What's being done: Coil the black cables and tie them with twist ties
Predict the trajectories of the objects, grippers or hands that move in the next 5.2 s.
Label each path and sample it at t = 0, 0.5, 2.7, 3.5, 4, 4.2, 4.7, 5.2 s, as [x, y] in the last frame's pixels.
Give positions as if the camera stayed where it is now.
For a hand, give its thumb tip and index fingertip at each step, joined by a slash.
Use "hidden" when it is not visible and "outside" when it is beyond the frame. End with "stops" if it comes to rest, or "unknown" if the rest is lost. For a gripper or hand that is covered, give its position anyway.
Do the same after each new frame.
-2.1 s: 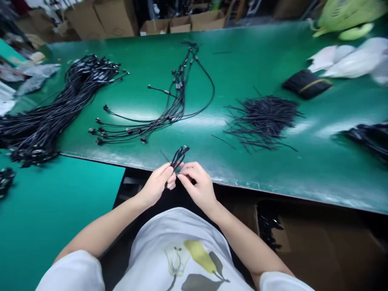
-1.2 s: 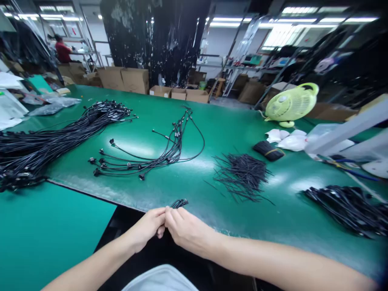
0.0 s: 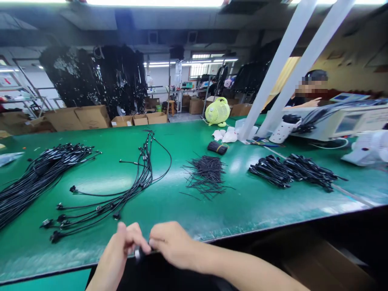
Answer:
black cable with connectors: [142, 251] [155, 225] hidden hidden hidden hidden hidden hidden
black cable with connectors: hidden hidden hidden [133, 161] [145, 212] [143, 222] [112, 217] [141, 226]
left hand: [137, 224]/[150, 245] [154, 239]/[158, 223] [141, 194]/[140, 186] [86, 229]/[86, 242] [138, 234]/[146, 234] [123, 243]/[135, 251] [94, 224]/[106, 222] [134, 226]/[140, 239]

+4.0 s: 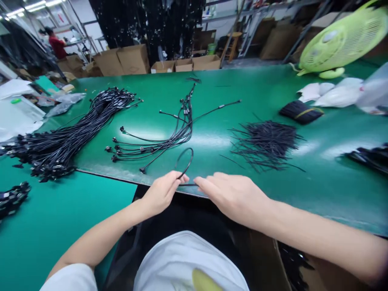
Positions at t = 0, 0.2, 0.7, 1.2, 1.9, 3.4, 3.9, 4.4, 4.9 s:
black cable with connectors: [188, 162] [186, 169] [157, 157] [182, 172] [186, 173] [195, 188] [191, 191] [200, 201] [194, 187]
left hand: [179, 177]/[185, 179] [167, 179]/[176, 188] [143, 157]/[152, 159] [177, 170]/[180, 181] [183, 177]/[186, 180] [200, 197]/[201, 198] [198, 209]/[201, 198] [209, 217]/[206, 213] [196, 190]/[201, 201]
right hand: [203, 188]/[202, 187] [206, 160]/[211, 158] [211, 190]/[208, 191] [188, 166]/[187, 168] [198, 163]/[184, 163] [192, 178]/[190, 171] [200, 180]/[190, 174] [199, 189]/[192, 179] [203, 174]/[197, 164]

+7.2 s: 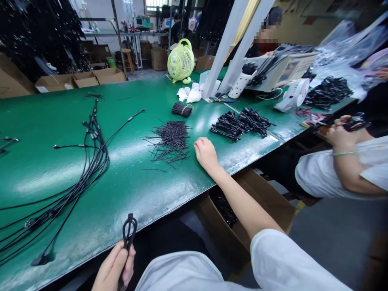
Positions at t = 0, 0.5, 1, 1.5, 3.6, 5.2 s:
black cable with connectors: [128, 240] [104, 230] [116, 239] [123, 225] [131, 202] hidden
left hand: [127, 246]/[133, 255] [102, 240]/[113, 224] [114, 251]/[117, 264] [118, 242]/[121, 223] [139, 204]/[145, 210] [63, 205]/[59, 197]
right hand: [196, 147]/[193, 147] [114, 243]/[111, 247] [114, 260]/[112, 255] [118, 264]/[119, 254] [141, 203]/[146, 211] [196, 143]/[190, 145]

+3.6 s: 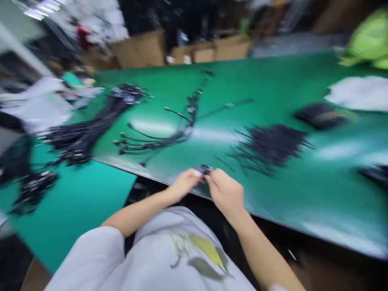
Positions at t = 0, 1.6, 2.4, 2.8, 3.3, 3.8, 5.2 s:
black cable with connectors: hidden hidden [170, 137] [166, 135] [156, 111] [175, 154] [199, 165]
left hand: [209, 176]/[208, 183] [164, 144]/[164, 139] [139, 150]/[142, 148] [135, 148]/[140, 147] [111, 150]/[117, 153] [172, 168]/[183, 165] [185, 158]/[189, 171]
right hand: [213, 176]/[211, 184] [324, 170]/[307, 166] [172, 129]/[172, 129] [169, 131]/[168, 130] [207, 82]/[210, 85] [187, 164]/[191, 165] [206, 153]/[204, 165]

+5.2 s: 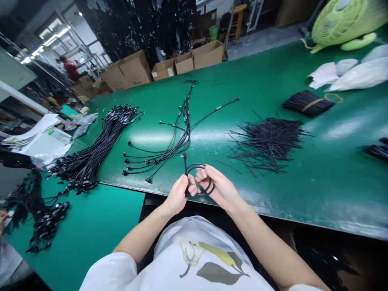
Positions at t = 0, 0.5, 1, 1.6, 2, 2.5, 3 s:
black cable with connectors: [199, 176] [198, 180] [203, 190] [204, 194] [211, 205] [220, 186] [223, 183]
left hand: [185, 172]/[191, 183] [187, 183]/[198, 188] unknown
right hand: [203, 164]/[205, 175] [207, 166]/[210, 181] [199, 179]/[201, 176] [216, 180]/[209, 181] [211, 208]/[216, 205] [288, 140]/[279, 146] [301, 138]/[295, 139]

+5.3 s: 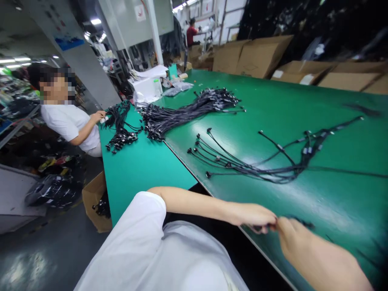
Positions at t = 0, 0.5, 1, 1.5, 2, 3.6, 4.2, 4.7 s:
black cable with connectors: [285, 222] [306, 224] [296, 210] [290, 219] [309, 256] hidden hidden hidden
black cable with connectors: hidden hidden hidden hidden hidden [273, 170] [269, 142] [337, 180]
black twist tie: hidden [319, 229] [303, 222] [295, 223] hidden hidden hidden hidden
left hand: [283, 221]/[287, 231] [307, 233]/[299, 249] [315, 228]/[300, 250] [319, 214]/[311, 221] [309, 270]/[312, 269] [244, 166]/[242, 165] [206, 152]/[201, 158] [234, 182]/[230, 185]
right hand: [285, 222]/[283, 233] [316, 232]/[307, 241] [312, 232]/[302, 235] [318, 241]/[297, 248] [321, 266]/[312, 254] unknown

